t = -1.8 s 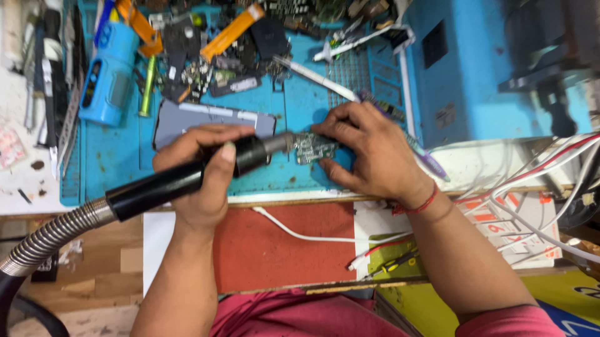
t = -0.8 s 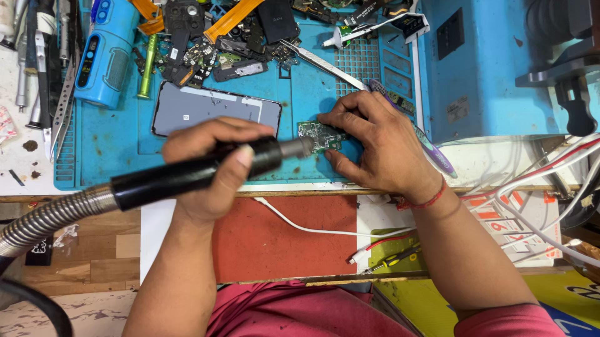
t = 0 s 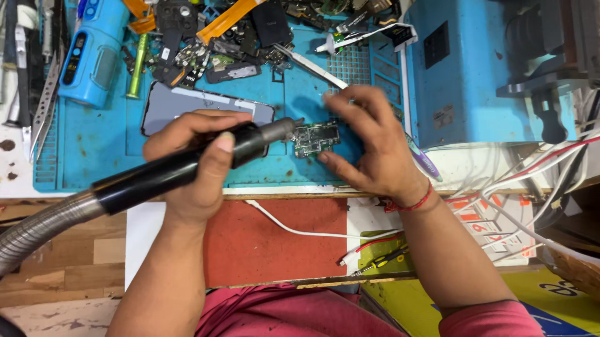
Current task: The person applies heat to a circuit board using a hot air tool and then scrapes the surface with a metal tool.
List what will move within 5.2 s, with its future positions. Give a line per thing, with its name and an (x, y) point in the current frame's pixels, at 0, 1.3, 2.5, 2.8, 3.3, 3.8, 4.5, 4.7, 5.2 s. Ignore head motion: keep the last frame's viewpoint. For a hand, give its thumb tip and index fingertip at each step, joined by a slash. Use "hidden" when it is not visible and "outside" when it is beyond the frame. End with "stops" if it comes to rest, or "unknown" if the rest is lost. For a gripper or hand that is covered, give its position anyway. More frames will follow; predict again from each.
black hot air gun with hose: (185, 167) (191, 172) (193, 177) (207, 188) (204, 188) (198, 180) (213, 165) (209, 174) (189, 173)
left hand: (230, 137)/(235, 130) (241, 145)/(243, 137) (247, 154)/(248, 140) (259, 173)/(258, 153) (260, 173)/(258, 155) (246, 154)/(248, 141) (262, 146)/(257, 129) (260, 155)/(257, 136) (233, 142)/(236, 135)
right hand: (321, 157)/(326, 99) (325, 156)/(318, 117) (322, 161)/(317, 123) (322, 162)/(317, 124) (321, 160)/(317, 122) (336, 152)/(325, 112) (331, 149)/(323, 120) (332, 147)/(324, 119) (319, 157)/(317, 117)

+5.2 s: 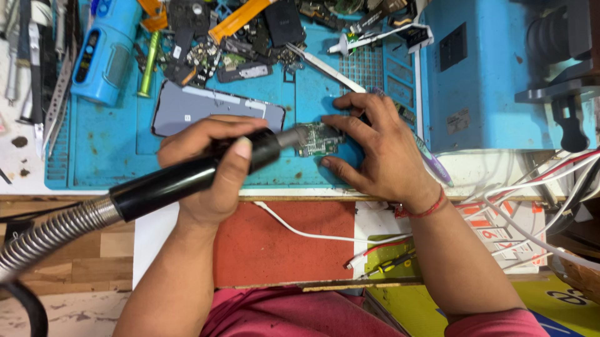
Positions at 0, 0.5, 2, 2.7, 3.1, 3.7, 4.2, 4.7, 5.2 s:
black hot air gun with hose: (201, 173) (203, 173) (215, 178) (212, 180) (202, 169) (205, 176) (197, 173) (205, 174) (213, 177)
left hand: (245, 144)/(248, 137) (252, 148)/(252, 140) (258, 154)/(257, 141) (254, 152)/(255, 141) (245, 138)/(245, 123) (252, 149)/(253, 139) (247, 145)/(250, 138) (258, 151)/(259, 135) (267, 155)/(264, 139)

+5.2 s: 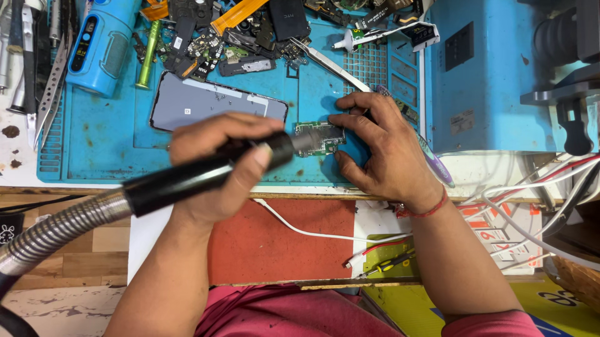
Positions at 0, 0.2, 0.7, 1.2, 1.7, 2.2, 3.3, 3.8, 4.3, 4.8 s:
black hot air gun with hose: (214, 171) (206, 164) (210, 166) (211, 170) (207, 178) (218, 178) (204, 167) (204, 165) (206, 165) (199, 161)
small green circuit board: (320, 138) (320, 138) (320, 140) (326, 133) (327, 138) (327, 137) (329, 138) (329, 138) (328, 139) (331, 132)
left hand: (270, 150)/(267, 134) (265, 146)/(264, 131) (269, 148)/(265, 133) (265, 147)/(265, 132) (257, 151)/(258, 138) (271, 161)/(267, 147) (259, 144)/(259, 133) (260, 142)/(258, 131) (260, 142)/(256, 134) (246, 133)/(252, 121)
right hand: (341, 158)/(334, 119) (347, 153)/(337, 115) (347, 149)/(336, 120) (350, 144)/(344, 114) (334, 160)/(333, 123) (334, 160)/(333, 122) (335, 158)/(334, 121) (334, 158)/(333, 121) (335, 159)/(333, 121) (429, 116)/(419, 43)

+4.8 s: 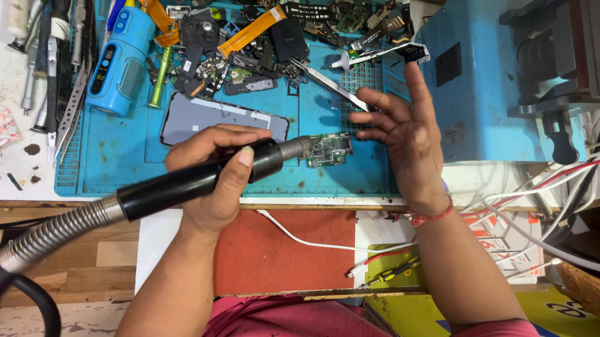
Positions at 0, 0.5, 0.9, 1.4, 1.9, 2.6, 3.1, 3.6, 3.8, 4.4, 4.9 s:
black hot air gun with hose: (206, 178) (206, 178) (218, 186) (217, 187) (222, 192) (218, 194) (222, 193) (213, 183) (208, 181) (220, 186) (214, 180)
left hand: (250, 151)/(255, 140) (249, 149)/(249, 139) (265, 161)/(265, 148) (262, 161)/(261, 149) (273, 170)/(269, 156) (269, 170)/(267, 158) (270, 176)/(268, 163) (260, 159)/(260, 148) (253, 151)/(253, 138) (267, 163)/(265, 148) (265, 161)/(263, 149)
right hand: (419, 134)/(408, 67) (333, 170)/(333, 133) (333, 170)/(332, 134) (335, 173)/(331, 136) (332, 175)/(329, 139) (335, 178)/(329, 142) (334, 174)/(330, 137) (331, 171)/(331, 133) (333, 174)/(330, 139) (330, 174)/(328, 138) (331, 169)/(333, 134)

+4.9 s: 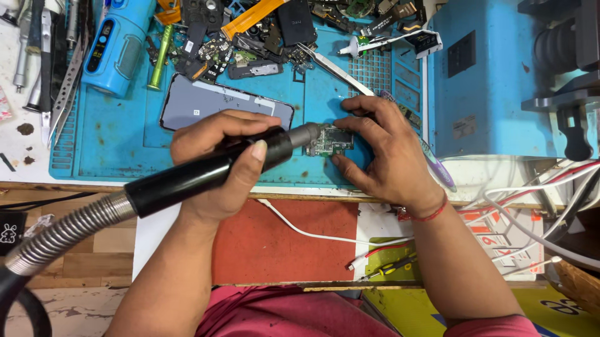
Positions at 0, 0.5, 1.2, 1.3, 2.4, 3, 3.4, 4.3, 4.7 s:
black hot air gun with hose: (216, 169) (217, 169) (232, 183) (224, 175) (218, 172) (226, 170) (231, 172) (234, 183) (221, 180)
small green circuit board: (329, 139) (327, 147) (327, 148) (327, 148) (314, 143) (322, 146) (325, 151) (317, 151) (317, 150)
left hand: (268, 151)/(267, 138) (269, 149)/(267, 137) (284, 170)/(279, 153) (276, 159)/(273, 145) (263, 162)/(266, 147) (271, 158)/(271, 136) (275, 158)/(275, 139) (281, 170)/(278, 154) (271, 165)/(272, 150)
right hand: (336, 161)/(339, 124) (337, 167)/(336, 132) (337, 168)/(335, 130) (339, 168)/(335, 130) (340, 164)/(336, 127) (341, 165)/(340, 127) (349, 167)/(342, 131) (340, 162)/(338, 134) (343, 162)/(340, 135)

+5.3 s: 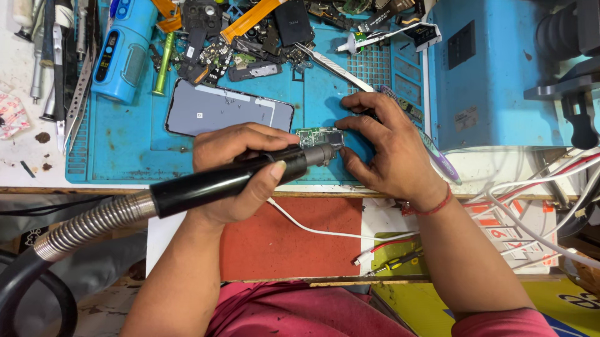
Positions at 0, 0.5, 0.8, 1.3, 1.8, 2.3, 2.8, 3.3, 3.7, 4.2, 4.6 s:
black hot air gun with hose: (234, 180) (230, 177) (227, 176) (230, 175) (219, 170) (215, 172) (222, 172) (214, 171) (223, 174) (218, 172) (227, 181)
left hand: (280, 168)/(278, 150) (277, 163)/(277, 147) (273, 162)/(276, 148) (276, 160)/(274, 140) (268, 148)/(268, 138) (260, 147)/(263, 132) (270, 150)/(270, 134) (267, 148)/(266, 138) (270, 155)/(269, 143) (270, 152)/(269, 143) (273, 157)/(271, 144)
right hand: (347, 154)/(343, 125) (343, 156)/(336, 128) (343, 158)/(336, 129) (344, 157)/(336, 129) (344, 156)/(341, 129) (347, 156)/(342, 128) (348, 149)/(345, 123) (341, 163)/(334, 128) (344, 167)/(335, 133) stops

